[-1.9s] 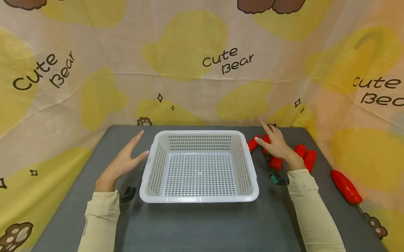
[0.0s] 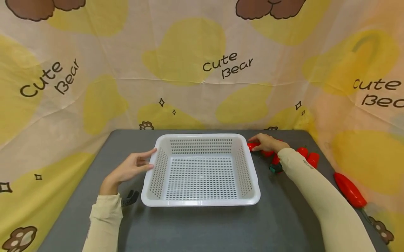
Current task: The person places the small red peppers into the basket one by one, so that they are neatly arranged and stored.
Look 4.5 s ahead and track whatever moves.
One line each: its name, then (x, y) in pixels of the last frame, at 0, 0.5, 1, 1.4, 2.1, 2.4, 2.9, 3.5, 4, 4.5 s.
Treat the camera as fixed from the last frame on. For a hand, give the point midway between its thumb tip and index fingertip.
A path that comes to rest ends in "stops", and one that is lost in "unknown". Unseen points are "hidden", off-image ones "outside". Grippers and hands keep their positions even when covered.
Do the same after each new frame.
small red pepper: (254, 146) (253, 134) (258, 126) (258, 124) (250, 123) (238, 125) (222, 125) (196, 135) (184, 147) (177, 162)
right hand: (248, 146) (249, 134) (253, 122) (252, 116) (244, 118) (233, 121) (216, 122) (190, 130) (178, 141) (171, 158)

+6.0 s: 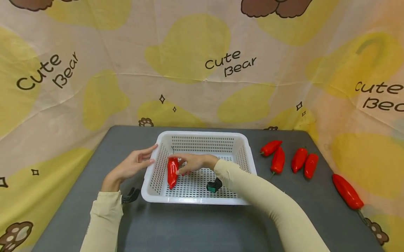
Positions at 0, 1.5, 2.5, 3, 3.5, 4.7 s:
small red pepper: (271, 148) (271, 148) (271, 148) (271, 148) (269, 148) (256, 147)
right hand: (169, 167) (206, 141) (251, 122) (263, 136) (268, 145) (258, 143)

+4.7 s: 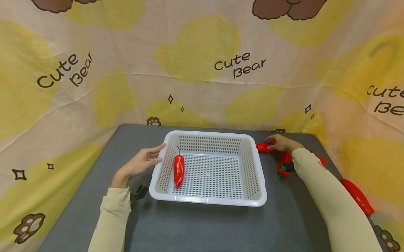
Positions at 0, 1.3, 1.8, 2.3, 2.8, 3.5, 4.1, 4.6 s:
small red pepper: (265, 148) (269, 144) (270, 138) (267, 134) (257, 131) (237, 134) (222, 139) (202, 151)
right hand: (266, 145) (263, 140) (265, 132) (261, 129) (252, 125) (233, 128) (217, 134) (196, 145)

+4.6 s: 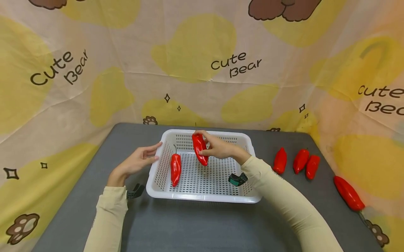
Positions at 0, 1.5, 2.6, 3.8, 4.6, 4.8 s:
small red pepper: (200, 149) (184, 172) stops
right hand: (193, 144) (181, 168) (181, 167) (184, 163) (194, 151) (200, 147)

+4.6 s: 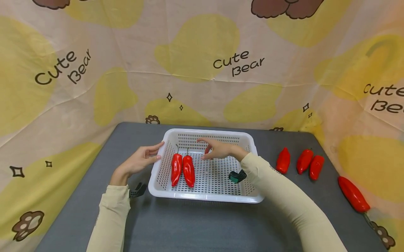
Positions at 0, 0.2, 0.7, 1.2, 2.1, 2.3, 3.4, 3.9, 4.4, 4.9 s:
small red pepper: (283, 161) (283, 161) (283, 161) (283, 161) (283, 161) (283, 161) (281, 160) (276, 155) (279, 157) (278, 158)
right hand: (196, 150) (202, 146) (218, 137) (237, 133) (272, 143) (276, 147) (278, 160) (279, 155) (280, 158) (274, 153)

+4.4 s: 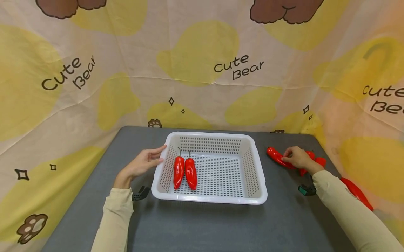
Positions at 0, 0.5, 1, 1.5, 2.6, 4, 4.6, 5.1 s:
small red pepper: (280, 158) (279, 159) (282, 154) (275, 140) (219, 134) (204, 170) (201, 173) (201, 174)
right hand: (281, 160) (275, 154) (274, 149) (268, 137) (212, 135) (197, 168) stops

